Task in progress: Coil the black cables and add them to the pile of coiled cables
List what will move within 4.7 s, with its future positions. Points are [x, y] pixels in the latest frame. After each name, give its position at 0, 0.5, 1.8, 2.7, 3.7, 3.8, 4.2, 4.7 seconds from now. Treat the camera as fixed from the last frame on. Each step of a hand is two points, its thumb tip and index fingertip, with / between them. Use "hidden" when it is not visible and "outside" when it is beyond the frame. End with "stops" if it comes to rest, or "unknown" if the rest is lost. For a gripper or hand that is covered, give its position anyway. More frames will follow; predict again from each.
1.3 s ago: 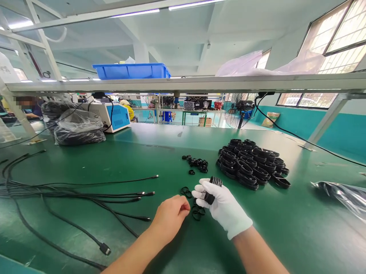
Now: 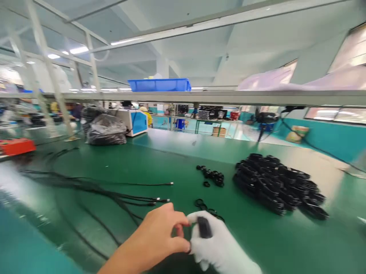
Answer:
black cable: [204, 228] [192, 241] [207, 231] [198, 237] [194, 235] [194, 236] [195, 230] [192, 221]
small black elastic band: [188, 237] [197, 252] [195, 237] [197, 232] [194, 228] [194, 227] [193, 226] hidden
left hand: [185, 247]/[189, 239] [192, 266]/[200, 237] [181, 237]/[189, 248] [186, 218]/[201, 221] [184, 217]/[193, 220] [184, 218]/[192, 220] [190, 216]/[196, 208] [192, 211]/[188, 220]
right hand: [190, 243]/[187, 222] [183, 267]/[188, 214] [203, 258]/[195, 225] [191, 264]/[189, 211] [199, 222]/[182, 234] [198, 218]/[180, 236] [199, 209]/[180, 224] [188, 234]/[185, 212]

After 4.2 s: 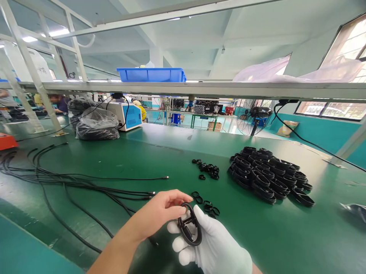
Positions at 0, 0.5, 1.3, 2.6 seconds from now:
black cable: [190, 225] [187, 216] [185, 222] [191, 224]
left hand: [185, 211]/[192, 203] [187, 205]/[183, 215] [173, 218]/[187, 208] [179, 209]/[186, 201]
right hand: [195, 204]/[174, 220] [183, 230]/[179, 207] [180, 247]/[176, 216] [200, 221]/[176, 228]

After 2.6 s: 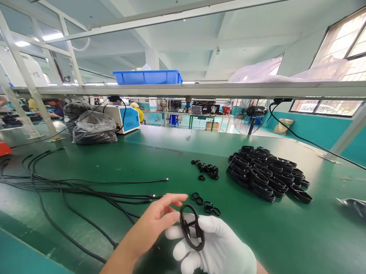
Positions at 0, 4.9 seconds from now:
black cable: [192, 227] [299, 199]
black cable: [106, 182] [191, 231]
left hand: [180, 213]/[186, 203] [189, 214]/[192, 225]
right hand: [201, 223]/[177, 232] [191, 238]/[178, 257]

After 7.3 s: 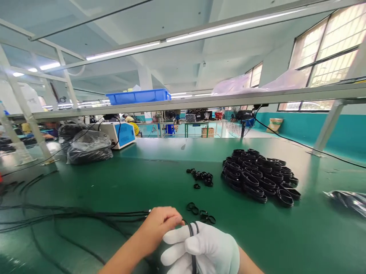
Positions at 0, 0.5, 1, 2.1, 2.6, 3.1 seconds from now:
black cable: [193, 236] [195, 223] [196, 230] [194, 223] [186, 241] [184, 254]
left hand: [179, 217]/[180, 231] [179, 248]/[180, 258] [172, 226]/[175, 237] [168, 225]/[174, 234] [180, 245]/[175, 244] [170, 227]/[179, 230]
right hand: [191, 249]/[170, 240] [190, 214]/[181, 209] [199, 228]/[187, 222] [196, 211]/[188, 206] [178, 230]/[172, 230] [174, 243]/[166, 255]

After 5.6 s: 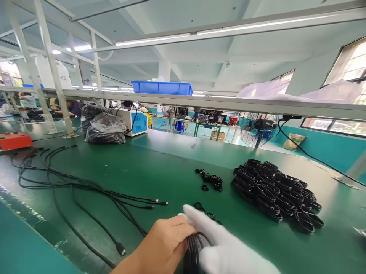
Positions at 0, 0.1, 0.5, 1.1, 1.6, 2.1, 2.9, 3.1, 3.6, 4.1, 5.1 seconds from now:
black cable: [193, 251] [193, 250] [191, 239] [188, 245] [186, 246] [220, 214] [223, 208] [223, 209] [211, 208] [197, 215] [191, 229]
small black elastic band: hidden hidden hidden hidden hidden hidden [196, 213] [196, 214] [200, 214] [189, 220] [187, 242]
left hand: [188, 237]/[201, 247] [189, 233]/[200, 247] [184, 232]/[190, 228] [181, 235]/[188, 235] [175, 235]/[187, 232] [179, 204]/[179, 208] [185, 202]/[186, 207] [192, 214]/[194, 213] [197, 207]/[193, 217] [185, 223]/[181, 225] [183, 244]/[182, 243]
right hand: [201, 245]/[185, 223] [194, 256]/[180, 229] [179, 272]/[172, 253] [177, 272]/[172, 269] outside/[170, 266] [214, 211]/[206, 204] [213, 201]/[214, 195] [212, 200]/[214, 198] [201, 215]/[201, 204] [194, 226]/[196, 218] [183, 245]/[184, 208]

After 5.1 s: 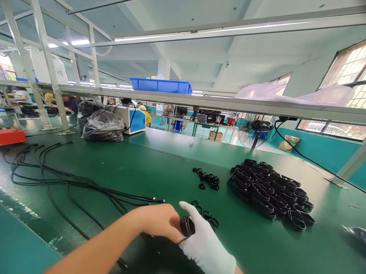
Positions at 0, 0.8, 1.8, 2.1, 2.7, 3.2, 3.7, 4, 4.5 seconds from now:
black cable: [187, 227] [198, 233] [194, 230] [186, 220] [185, 223] [183, 222] [179, 230] [182, 221] [185, 220]
small black elastic band: [184, 239] [189, 241] [192, 226] hidden hidden hidden hidden hidden hidden
right hand: [179, 242]/[181, 206] [194, 264]/[188, 228] [198, 216]/[178, 222] [180, 224]/[179, 210] [177, 245]/[181, 225] [177, 242]/[176, 223] [173, 261]/[171, 226] [175, 241]/[173, 219] [179, 246]/[177, 225]

